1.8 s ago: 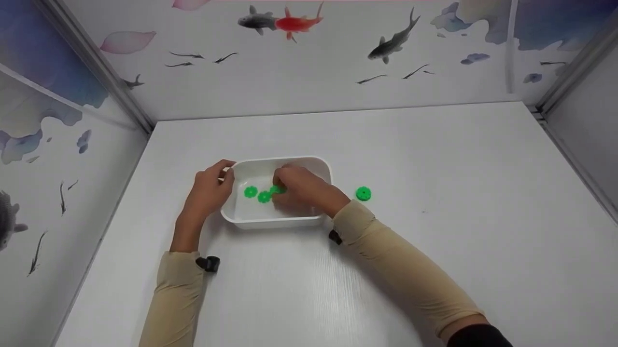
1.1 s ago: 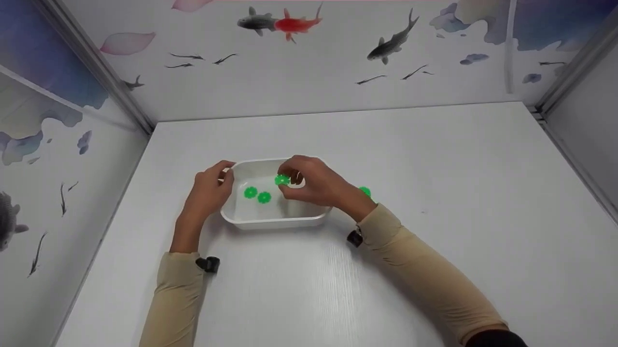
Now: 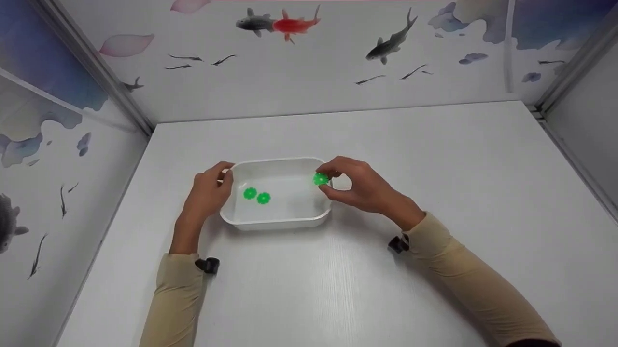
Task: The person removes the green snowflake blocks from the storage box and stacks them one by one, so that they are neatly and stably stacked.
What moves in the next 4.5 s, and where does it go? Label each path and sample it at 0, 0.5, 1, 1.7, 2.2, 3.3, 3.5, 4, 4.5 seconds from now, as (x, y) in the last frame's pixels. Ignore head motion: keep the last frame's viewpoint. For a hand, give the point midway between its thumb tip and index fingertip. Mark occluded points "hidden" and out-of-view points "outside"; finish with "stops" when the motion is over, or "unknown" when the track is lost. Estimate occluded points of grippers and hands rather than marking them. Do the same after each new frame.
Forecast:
green snowflake block: (321, 179) (346, 177) (364, 176) (364, 190) stops
right hand: (325, 184) (349, 183) (366, 182) (367, 193) (366, 196) (367, 194) (366, 194) (362, 188) (347, 175)

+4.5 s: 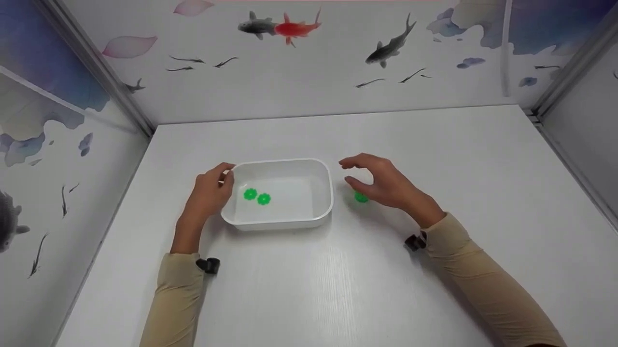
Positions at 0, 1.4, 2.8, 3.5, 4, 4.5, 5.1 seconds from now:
right hand: (347, 176) (277, 187) (269, 202) (269, 204) (272, 206) (273, 204) (269, 197)

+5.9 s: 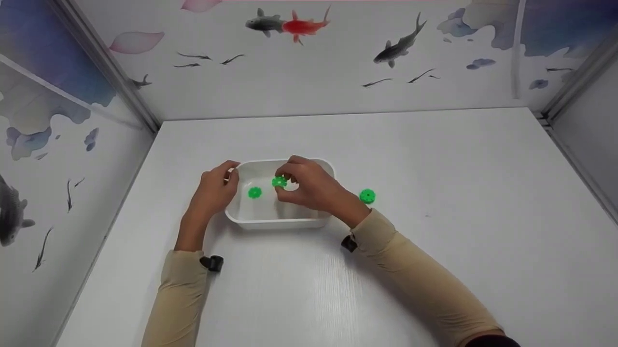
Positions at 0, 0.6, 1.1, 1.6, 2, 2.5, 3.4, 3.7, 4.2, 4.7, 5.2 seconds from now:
green snowflake block: (279, 182) (303, 178) (331, 180) (353, 182) (365, 184) (368, 193) stops
right hand: (283, 186) (307, 183) (335, 185) (356, 188) (367, 191) (371, 198) (372, 199) (371, 198) (371, 200) (371, 199) (366, 185)

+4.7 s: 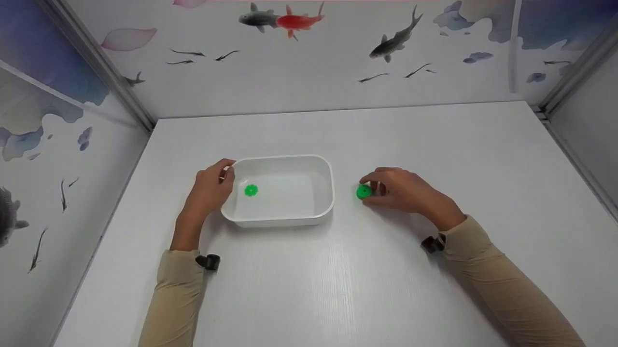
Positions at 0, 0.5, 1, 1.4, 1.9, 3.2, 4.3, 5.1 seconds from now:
right hand: (368, 195) (363, 181) (342, 174) (314, 178) (286, 182) (254, 191) (257, 198) (260, 200)

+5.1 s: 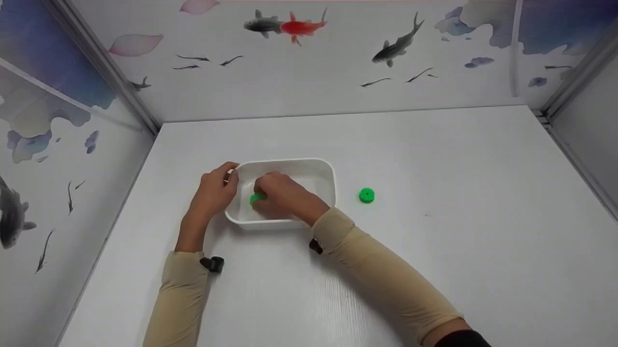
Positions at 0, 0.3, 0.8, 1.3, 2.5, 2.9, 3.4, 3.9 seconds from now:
green snowflake block: (257, 199) (259, 195) (273, 186) (288, 180) (332, 183) (349, 183) (365, 185) (367, 191)
right hand: (263, 203) (264, 197) (278, 189) (292, 185) (337, 188) (354, 189) (368, 190) (371, 196)

